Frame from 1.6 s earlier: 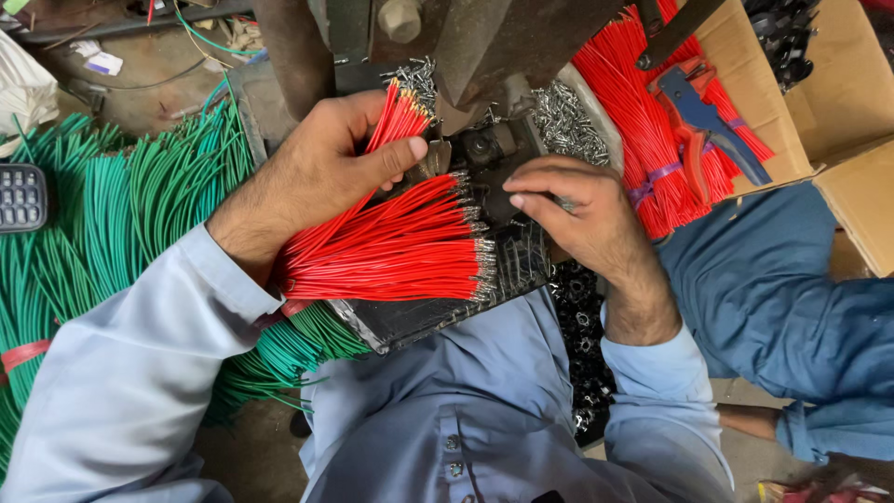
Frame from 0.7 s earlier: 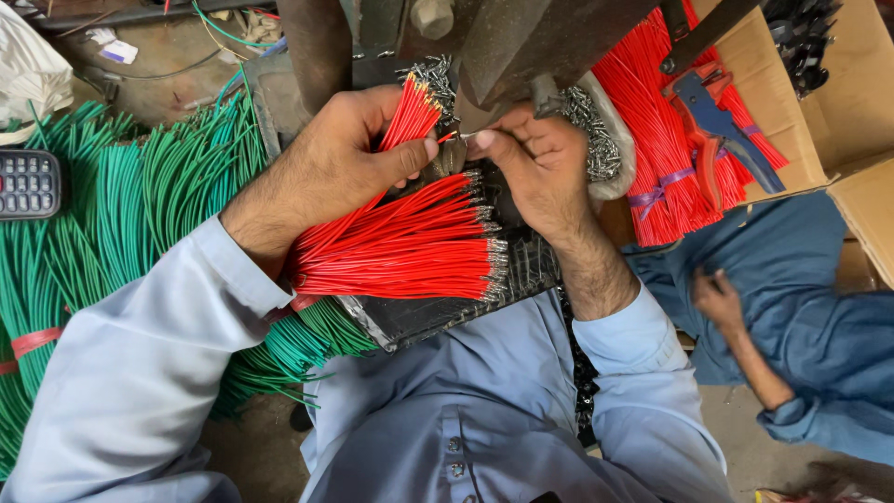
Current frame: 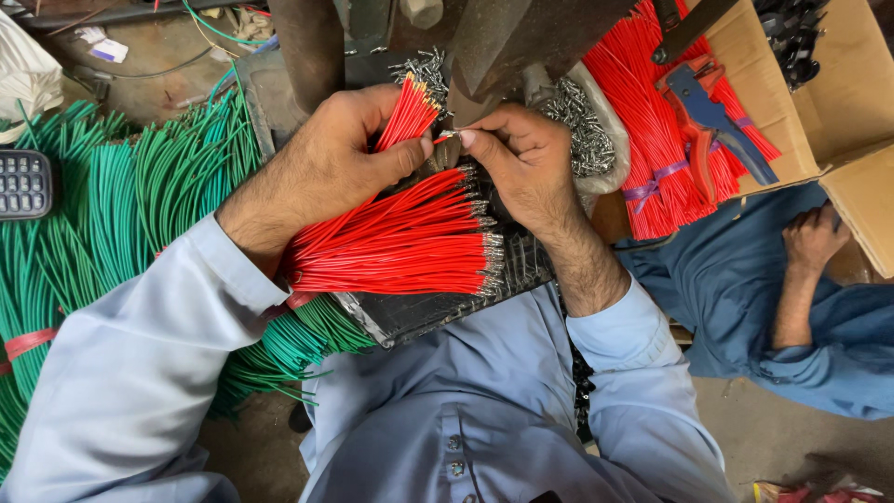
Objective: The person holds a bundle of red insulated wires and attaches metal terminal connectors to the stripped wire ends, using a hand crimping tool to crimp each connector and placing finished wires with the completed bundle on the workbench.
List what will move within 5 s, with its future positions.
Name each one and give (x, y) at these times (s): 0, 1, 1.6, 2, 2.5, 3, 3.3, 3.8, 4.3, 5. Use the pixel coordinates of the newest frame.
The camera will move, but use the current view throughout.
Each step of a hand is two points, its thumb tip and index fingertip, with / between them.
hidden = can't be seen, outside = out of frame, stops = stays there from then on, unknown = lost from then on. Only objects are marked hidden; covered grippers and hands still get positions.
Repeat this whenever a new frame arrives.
bundle of red wires with stripped ends: (404, 124) (412, 125) (414, 127) (414, 127) (413, 126) (413, 126) (414, 126) (413, 127) (416, 128) (423, 130)

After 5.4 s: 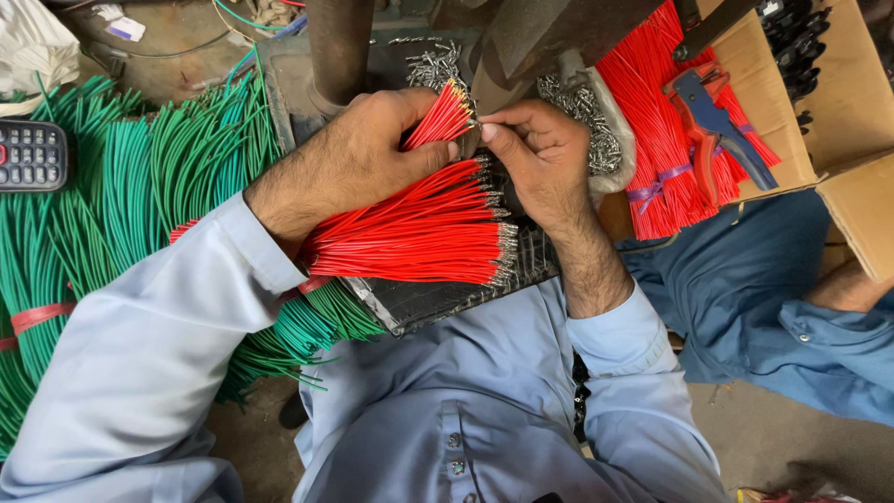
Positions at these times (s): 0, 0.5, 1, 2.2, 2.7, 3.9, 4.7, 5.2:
bundle of red wires with stripped ends: (437, 124) (440, 124) (442, 125) (423, 110) stops
left hand: (454, 151)/(455, 131) (456, 151)/(455, 133) (454, 153)/(454, 130) (445, 142)/(448, 131) stops
right hand: (488, 131)/(486, 117) (490, 130)/(487, 117) (489, 130)/(486, 117) (483, 129)/(481, 124) (480, 125)/(478, 122) (535, 192)/(532, 184) (491, 130)/(493, 122) (477, 129)/(476, 127)

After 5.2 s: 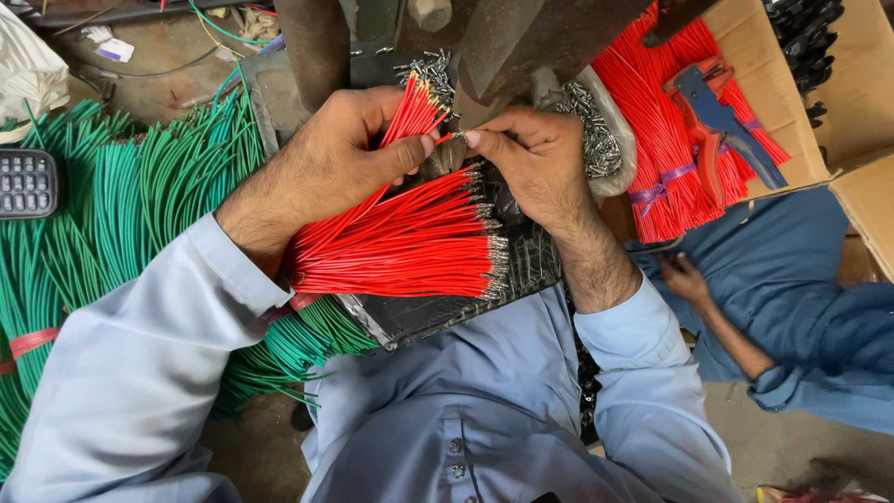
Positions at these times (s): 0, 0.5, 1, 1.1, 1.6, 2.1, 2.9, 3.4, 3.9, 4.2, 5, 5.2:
right hand: (472, 134)/(472, 132) (526, 179)/(517, 169) (531, 171)/(533, 166) (523, 146)/(522, 138) (479, 136)/(477, 127) (476, 135)/(474, 131) (474, 133)/(474, 127) stops

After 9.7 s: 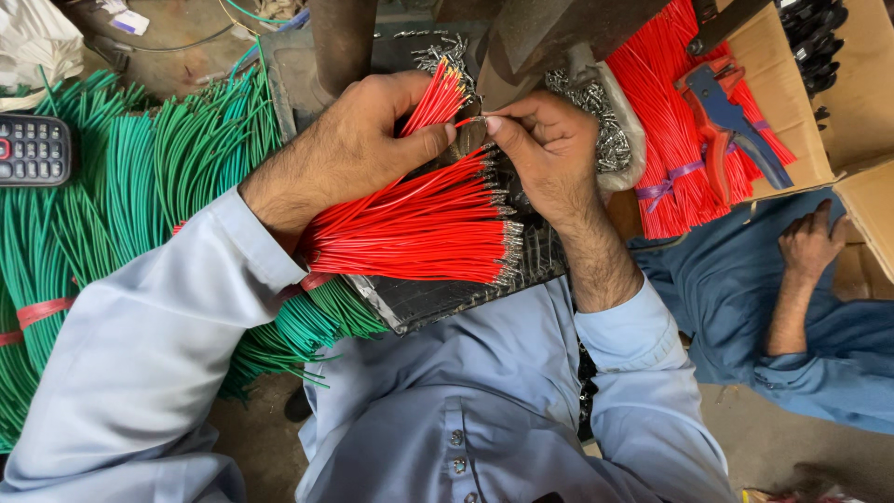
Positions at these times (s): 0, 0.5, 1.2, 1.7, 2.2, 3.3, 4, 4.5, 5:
left hand: (449, 136)/(456, 118) (449, 137)/(456, 118) (448, 137)/(455, 119) (444, 130)/(451, 112) (454, 162)/(444, 135) (443, 129)/(441, 119) (452, 130)/(442, 125) stops
right hand: (494, 121)/(494, 115) (493, 121)/(493, 115) (494, 121)/(492, 113) (489, 121)/(490, 117) (508, 150)/(505, 140) (487, 125)/(486, 120) (481, 126)/(478, 119) (543, 176)/(541, 157) (530, 136)/(527, 127)

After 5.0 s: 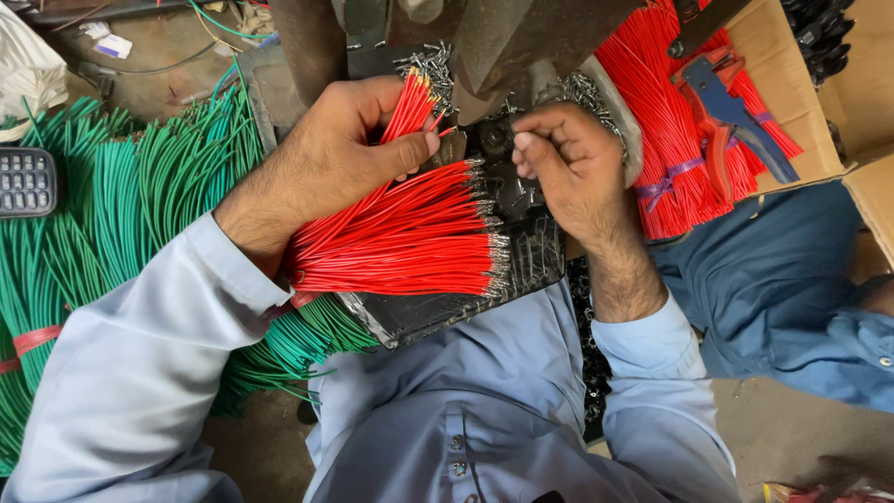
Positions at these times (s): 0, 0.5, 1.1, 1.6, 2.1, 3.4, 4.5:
left hand: (434, 143)/(434, 137) (434, 136)/(430, 136) (440, 162)/(430, 143) (434, 139)/(426, 136) (431, 134)/(428, 134) (426, 131)/(422, 133) (429, 140)/(433, 134)
right hand: (524, 137)/(520, 129) (472, 133)/(474, 131) (510, 162)/(501, 151) (518, 159)/(519, 144) (472, 130)/(471, 125) (467, 125)/(465, 124) (499, 135)/(488, 118)

